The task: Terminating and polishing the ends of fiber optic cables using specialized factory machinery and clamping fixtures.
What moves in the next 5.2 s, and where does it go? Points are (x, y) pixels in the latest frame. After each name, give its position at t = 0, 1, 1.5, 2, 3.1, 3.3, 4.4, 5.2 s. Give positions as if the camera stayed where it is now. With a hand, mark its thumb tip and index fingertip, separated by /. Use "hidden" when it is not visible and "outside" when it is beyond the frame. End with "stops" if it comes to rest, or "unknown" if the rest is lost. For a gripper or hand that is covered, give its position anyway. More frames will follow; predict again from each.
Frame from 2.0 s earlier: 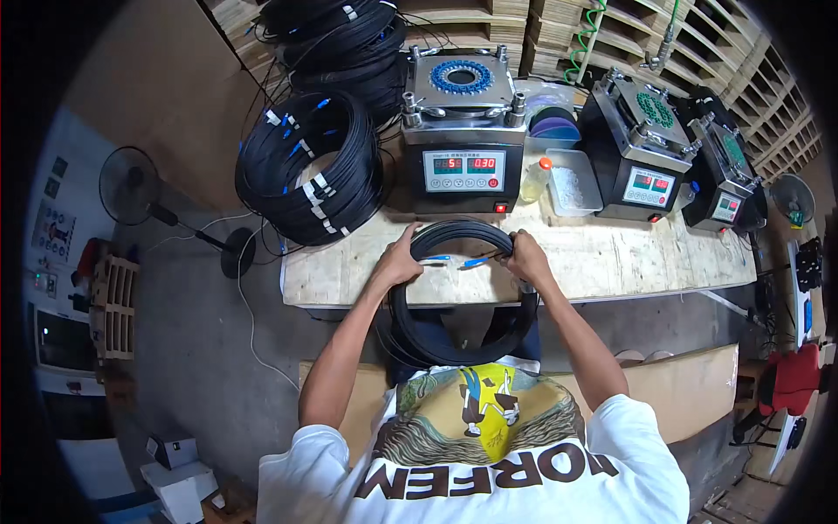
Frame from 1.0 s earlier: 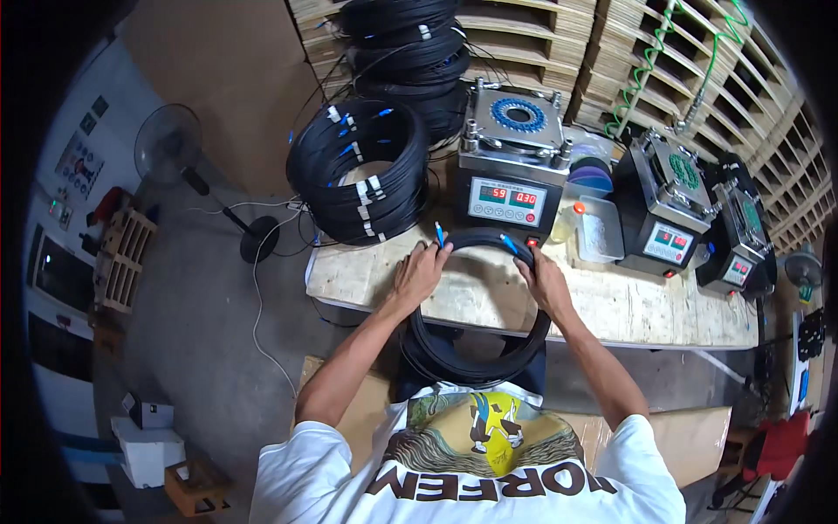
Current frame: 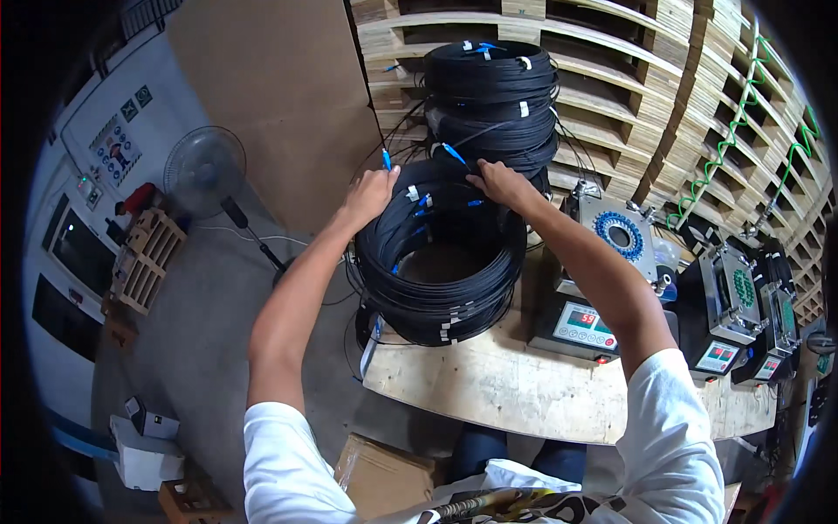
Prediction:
coiled black fiber optic cable with white tape and blue connectors: hidden hidden hidden hidden (817, 296) (817, 296) (783, 273) hidden
left hand: (396, 167)/(381, 188) (401, 207)/(400, 171) (395, 206)/(400, 180) (397, 205)/(401, 169) (747, 363)/(743, 359) (771, 351)/(767, 347) (785, 255)/(779, 256) (815, 268)/(812, 265)
right hand: (466, 176)/(481, 175) (479, 196)/(484, 165) (478, 194)/(483, 176) (481, 196)/(479, 166) (753, 421)/(751, 417) (767, 427)/(765, 424) (774, 263)/(773, 261) unknown

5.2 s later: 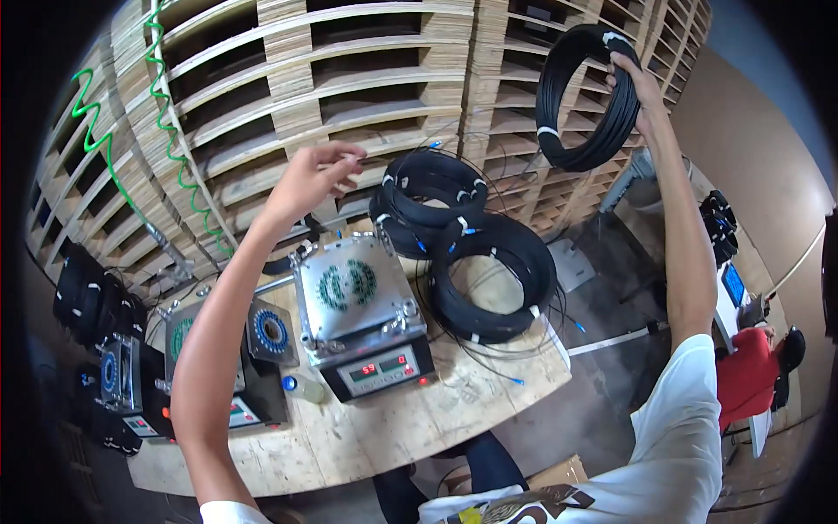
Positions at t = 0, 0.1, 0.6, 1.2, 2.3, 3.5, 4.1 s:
coiled black fiber optic cable with white tape and blue connectors: (588, 98) (608, 104) (704, 128) (453, 174) (460, 111) (531, 133) (577, 71)
left hand: (353, 160)/(363, 156) (373, 162)/(383, 158) unknown
right hand: (610, 54)/(608, 66) (627, 59)/(626, 71) (752, 126)/(755, 125) (564, 320)/(572, 230) (526, 35)/(507, 11) (597, 101)/(600, 70) unknown

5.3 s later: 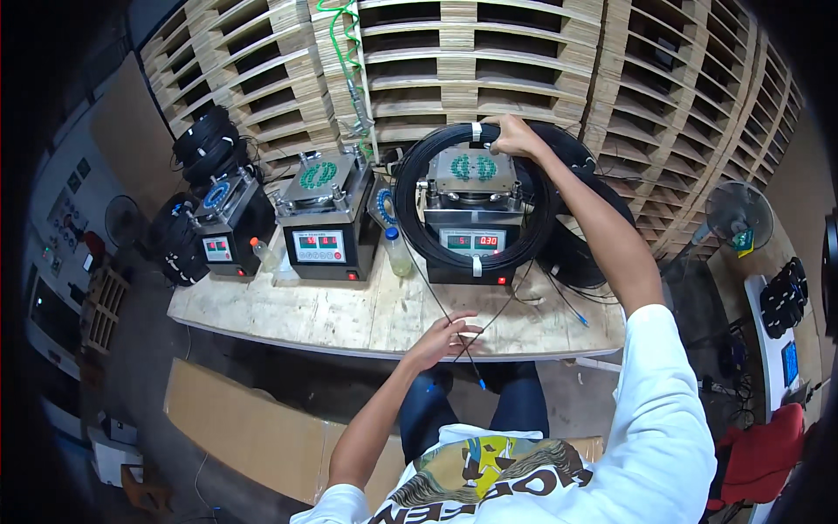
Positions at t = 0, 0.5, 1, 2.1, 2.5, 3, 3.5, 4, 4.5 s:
coiled black fiber optic cable with white tape and blue connectors: (475, 199) (474, 218) (475, 217) (473, 214) (477, 210) stops
left hand: (464, 321)/(476, 315) (455, 334)/(471, 328) (455, 324)/(470, 318) (392, 252)/(393, 243) (426, 191)/(421, 184) (446, 164)/(442, 154) (484, 203)/(472, 186) (477, 192)/(481, 188) (467, 180)/(467, 187)
right hand: (492, 151)/(479, 126) (474, 177)/(470, 157) (471, 234)/(469, 226) (579, 210)/(568, 208) (522, 200)/(509, 190) (515, 152)/(501, 151) (486, 187)/(471, 197) (489, 213)/(476, 222) (493, 224)/(482, 234)

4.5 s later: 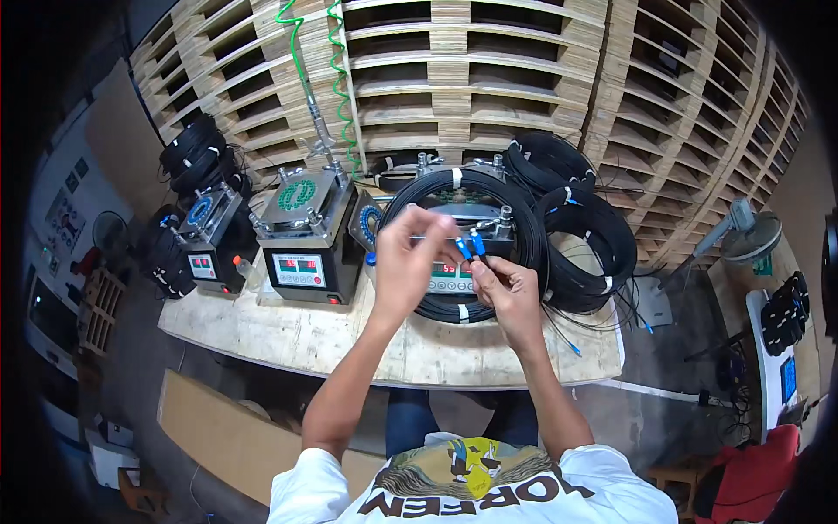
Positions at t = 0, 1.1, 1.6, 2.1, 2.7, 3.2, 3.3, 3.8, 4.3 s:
coiled black fiber optic cable with white tape and blue connectors: (460, 245) (467, 245) (452, 249) (442, 250) (459, 245) stops
left hand: (445, 216)/(446, 223) (451, 187)/(450, 188) (319, 248)/(322, 249) (271, 271)/(268, 271) (267, 273)/(259, 269) (439, 253)/(442, 246) (469, 252)/(474, 249) (402, 153)/(411, 151) (429, 157)/(427, 152)
right hand: (476, 265)/(464, 273) (484, 283)/(472, 289) (504, 269)/(493, 272) (482, 268)/(474, 273) (475, 267)/(465, 272) (479, 261)/(467, 268) (484, 262)/(471, 270) (539, 184)/(533, 174) (484, 159)/(481, 152)

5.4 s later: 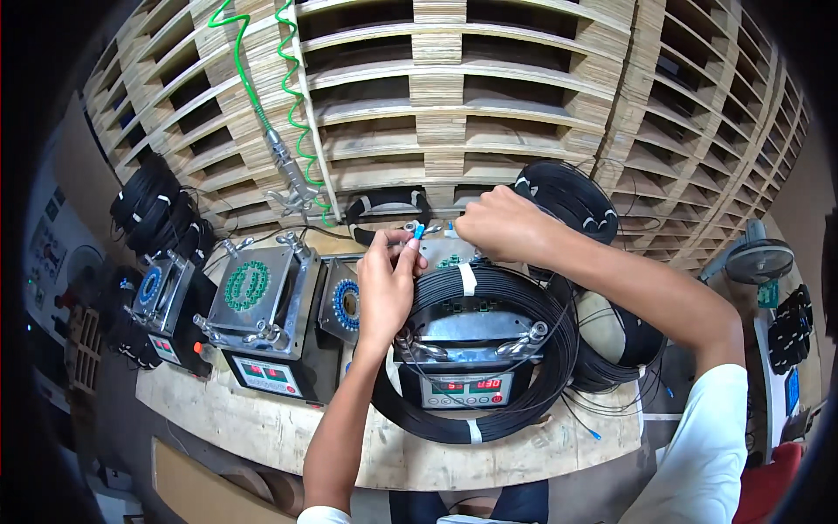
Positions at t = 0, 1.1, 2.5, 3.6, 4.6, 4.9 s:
left hand: (413, 241)/(411, 242) (420, 242)/(414, 240) (453, 247)/(459, 248) (429, 238)/(466, 230) stops
right hand: (487, 240)/(485, 235) (488, 256)/(478, 250) (490, 256)/(482, 247) (470, 228)/(482, 219) (515, 202)/(506, 206) (519, 215)/(510, 210)

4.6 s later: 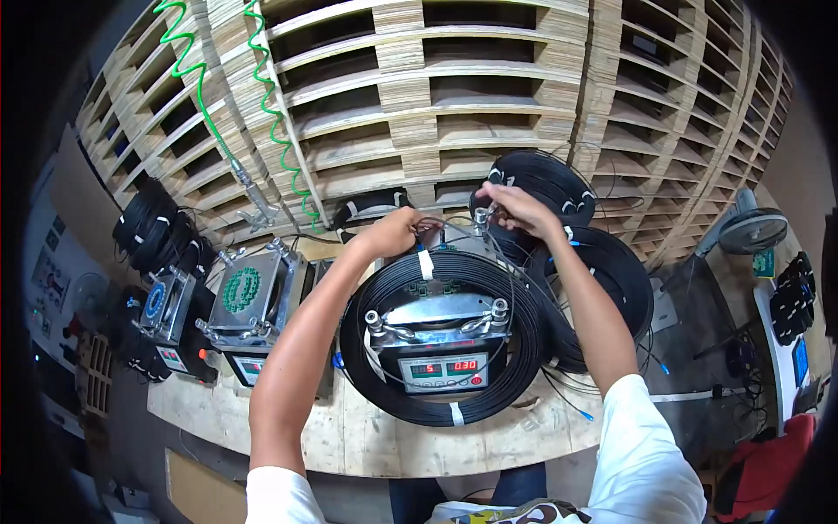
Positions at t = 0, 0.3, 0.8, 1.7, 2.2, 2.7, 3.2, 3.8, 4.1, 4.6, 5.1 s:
coiled black fiber optic cable with white tape and blue connectors: (444, 337) (446, 336) (447, 334) (454, 331) (456, 331) (459, 322) (444, 348) (443, 346) stops
left hand: (407, 236)/(441, 226) (409, 233)/(446, 224) (416, 210)/(420, 214) (373, 205)/(387, 213) (375, 208)/(385, 221) (349, 355)/(354, 346) (418, 335)/(398, 324) (374, 331)/(370, 321) (369, 329)/(360, 315) (363, 330)/(358, 330) (362, 326)/(361, 327)
right hand: (488, 190)/(481, 195) (490, 202)/(483, 198) (475, 210)/(484, 180) (486, 204)/(494, 185) (488, 204)/(496, 189) (595, 253)/(593, 240) (529, 355)/(522, 349) (495, 336)/(487, 307) (489, 336)/(480, 301) (506, 329)/(511, 319) (530, 298)/(537, 290)

